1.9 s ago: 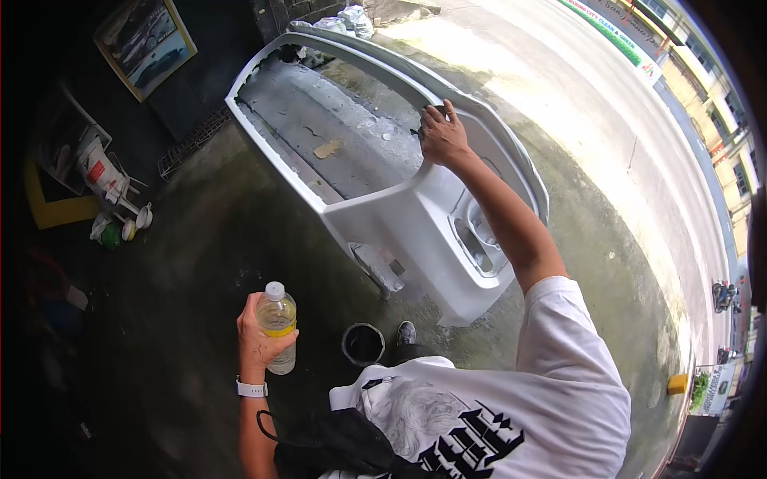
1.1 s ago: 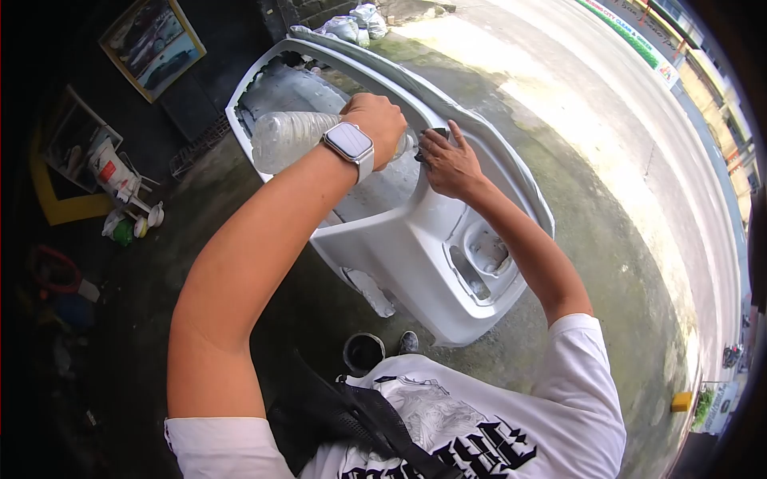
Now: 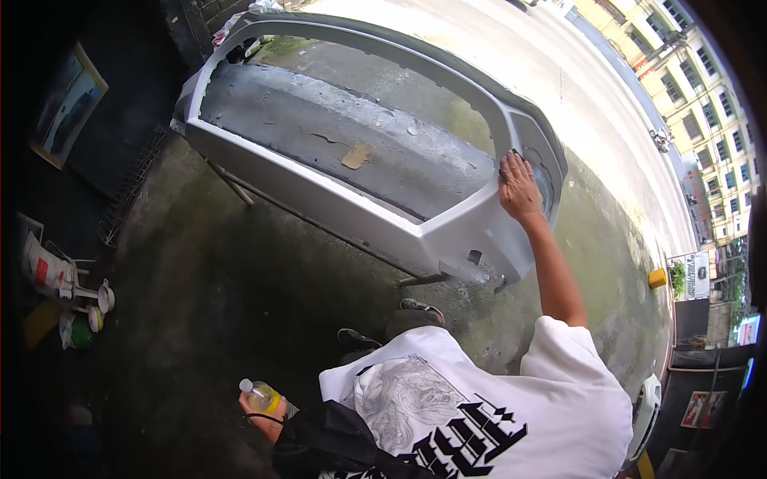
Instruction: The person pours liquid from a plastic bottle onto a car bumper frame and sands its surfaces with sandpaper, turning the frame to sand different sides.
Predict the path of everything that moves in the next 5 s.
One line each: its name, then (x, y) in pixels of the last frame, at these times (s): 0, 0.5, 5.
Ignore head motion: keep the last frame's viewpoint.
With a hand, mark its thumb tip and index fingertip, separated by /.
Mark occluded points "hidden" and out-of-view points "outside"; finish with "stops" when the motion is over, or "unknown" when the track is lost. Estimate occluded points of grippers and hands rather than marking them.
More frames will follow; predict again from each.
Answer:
clear plastic bottle with yellow label: (267, 401) (254, 363) hidden
dark sandpaper piece: (512, 164) (508, 180) (502, 107)
left hand: (274, 394)/(244, 387) (261, 357)/(229, 344) unknown
right hand: (502, 179)/(504, 158) (498, 196)/(495, 177) (495, 117)/(497, 98)

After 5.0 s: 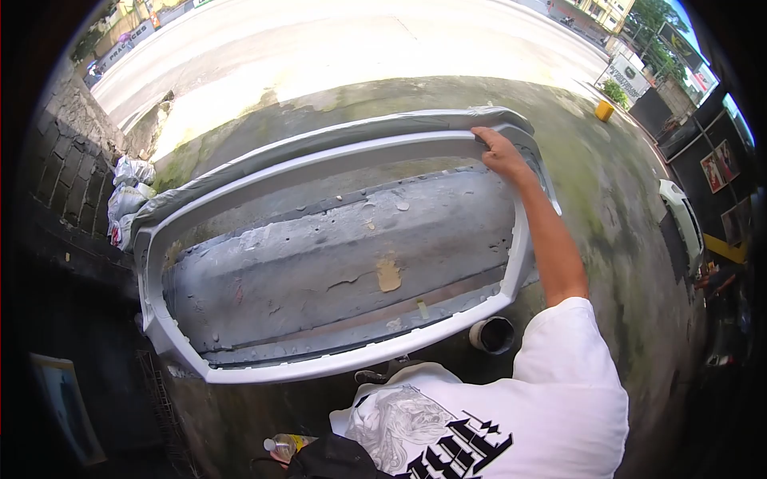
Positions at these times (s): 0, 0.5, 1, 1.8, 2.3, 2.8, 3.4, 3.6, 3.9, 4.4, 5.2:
clear plastic bottle with yellow label: hidden hidden (265, 471) (126, 264) (106, 302) (169, 435) (216, 459) (218, 458) (223, 461) (227, 463) (254, 474)
dark sandpaper piece: (483, 137) (285, 179) (362, 150) (218, 207) (157, 251) (163, 263) (165, 266) (158, 272) (156, 247) (154, 257) (186, 338)
right hand: (486, 152)/(471, 129) (291, 189)/(277, 163) (362, 165)/(348, 141) (220, 217)/(209, 188) (162, 263)/(149, 244) (173, 277)/(152, 271) (173, 274)/(152, 264) (169, 285)/(147, 275) (164, 264)/(144, 253) (164, 272)/(143, 261) (208, 341)/(178, 345)

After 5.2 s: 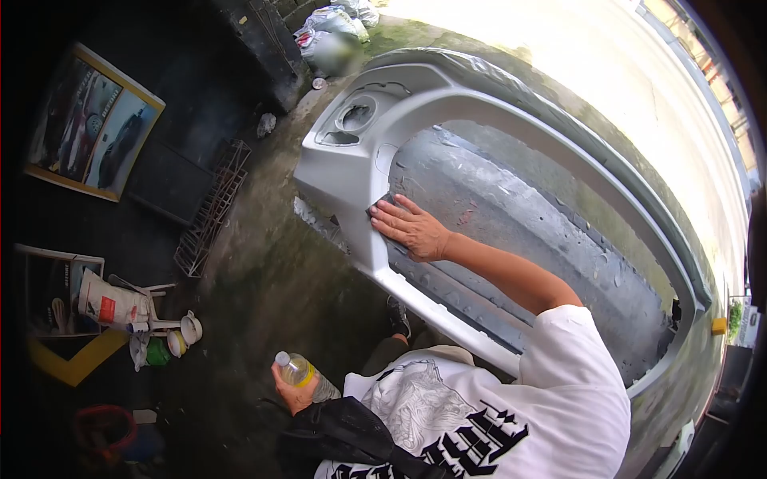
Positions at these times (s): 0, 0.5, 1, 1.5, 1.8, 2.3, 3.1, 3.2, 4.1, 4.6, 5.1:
clear plastic bottle with yellow label: (307, 378) (314, 381) (316, 310) (299, 257) (303, 253) (312, 280) (311, 284) (308, 279) (297, 258) (264, 290) (261, 306)
dark sandpaper piece: (385, 212) (386, 228) (380, 240) (380, 212) (378, 219) (386, 230) (392, 245) (389, 233) (374, 223) (348, 214) (350, 216)
left hand: (315, 373)/(283, 357) (322, 374)/(291, 354) (326, 319)/(307, 278) (313, 262)/(301, 225) (317, 257)/(306, 220) (323, 289)/(312, 253) (322, 290)/(324, 255) (322, 288)/(320, 250) (306, 269)/(299, 227) (275, 290)/(256, 262) (270, 308)/(253, 287)
right hand: (406, 235)/(372, 212) (404, 243)/(368, 231) (396, 253)/(362, 250) (400, 227)/(363, 211) (400, 235)/(364, 215) (404, 243)/(367, 232) (410, 257)/(376, 252) (412, 245)/(375, 237) (387, 245)/(359, 235) (356, 250)/(340, 228) (351, 248)/(338, 222)

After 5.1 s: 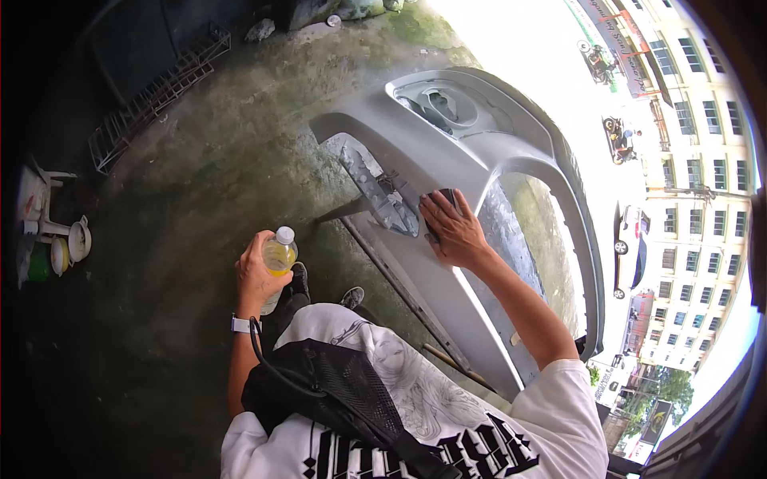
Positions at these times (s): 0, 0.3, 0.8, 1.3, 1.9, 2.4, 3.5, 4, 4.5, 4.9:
clear plastic bottle with yellow label: (276, 263) (270, 274) (273, 281) (282, 308) (295, 318) (295, 328) (288, 333) (281, 337) (284, 330) (301, 320)
dark sandpaper piece: (441, 206) (440, 202) (411, 164) (393, 146) (435, 205) (425, 235) (397, 234) (404, 239) (444, 263) (431, 251)
left hand: (288, 269)/(271, 234) (281, 279)/(263, 246) (283, 289)/(264, 257) (293, 314)/(270, 289) (306, 324)/(284, 299) (306, 334)/(282, 312) (300, 338)/(275, 318) (293, 341)/(268, 322) (297, 337)/(273, 314) (312, 328)/(292, 301)
right hand: (427, 235)/(421, 203) (431, 235)/(424, 204) (403, 200)/(394, 169) (388, 178)/(380, 151) (432, 237)/(420, 211) (430, 266)/(414, 247) (396, 265)/(388, 248) (392, 265)/(392, 247) (425, 289)/(424, 258) (418, 279)/(414, 250)

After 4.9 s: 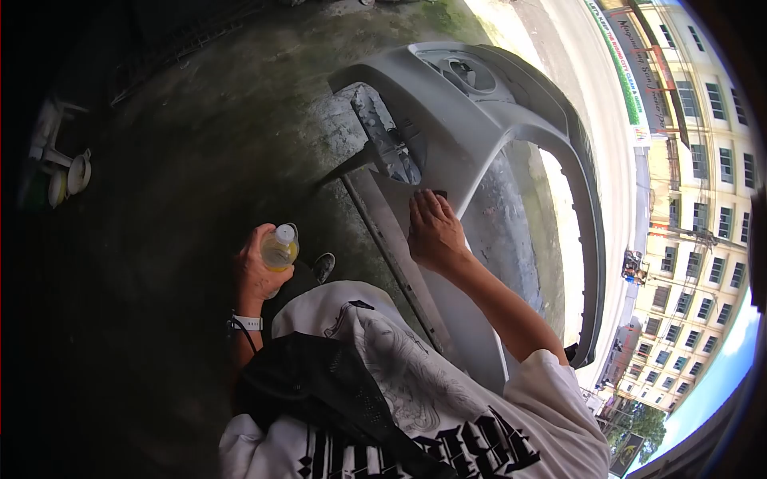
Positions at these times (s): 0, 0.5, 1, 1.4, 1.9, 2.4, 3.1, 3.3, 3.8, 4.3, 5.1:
clear plastic bottle with yellow label: (278, 251) (337, 224) (348, 154) (369, 151) (210, 237) (181, 216) (181, 158) (224, 120) (292, 100) (252, 113) (176, 151)
dark sandpaper piece: (433, 200) (447, 172) (457, 186) (459, 159) (398, 81) (405, 88) (366, 63) (350, 68) (342, 79) (333, 75) (349, 65)
left hand: (288, 264)/(273, 227) (335, 240)/(342, 196) (393, 174)/(404, 155) (375, 159)/(388, 121) (225, 235)/(200, 211) (191, 215)/(175, 196) (191, 164)/(176, 144) (223, 131)/(220, 110) (307, 95)/(310, 89) (260, 112)/(258, 103) (184, 152)/(173, 140)
right hand: (414, 229)/(415, 196) (433, 200)/(432, 166) (444, 217)/(441, 181) (442, 189)/(439, 155) (388, 106)/(384, 82) (403, 115)/(389, 91) (361, 79)/(355, 70) (345, 86)/(343, 79) (340, 100)/(336, 88) (324, 93)/(329, 84) (339, 80)/(341, 71)

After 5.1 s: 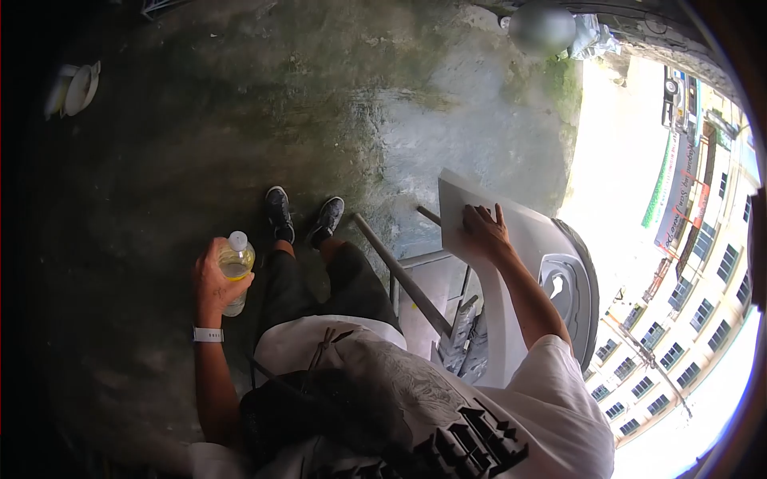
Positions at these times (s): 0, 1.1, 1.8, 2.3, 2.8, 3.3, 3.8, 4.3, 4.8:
clear plastic bottle with yellow label: (235, 269) (260, 256) (262, 247) (255, 248) (417, 269) (523, 348) (553, 351) (474, 220) (237, 226)
dark sandpaper piece: (477, 216) (466, 187) (489, 200) (465, 193) (523, 312) (519, 360) (519, 361) (517, 346) (487, 224)
left hand: (248, 275)/(227, 243) (275, 264)/(251, 233) (278, 257)/(253, 222) (271, 259)/(249, 220) (419, 287)/(444, 245) (518, 367)/(540, 355) (533, 375)/(544, 368) (470, 234)/(507, 197) (257, 224)/(244, 171)
right hand: (458, 231)/(463, 208) (452, 191)/(454, 180) (480, 206)/(480, 191) (459, 200)/(461, 190) (498, 327)/(513, 301) (495, 366)/(521, 352) (496, 364)/(523, 352) (490, 356)/(517, 335) (467, 238)/(483, 216)

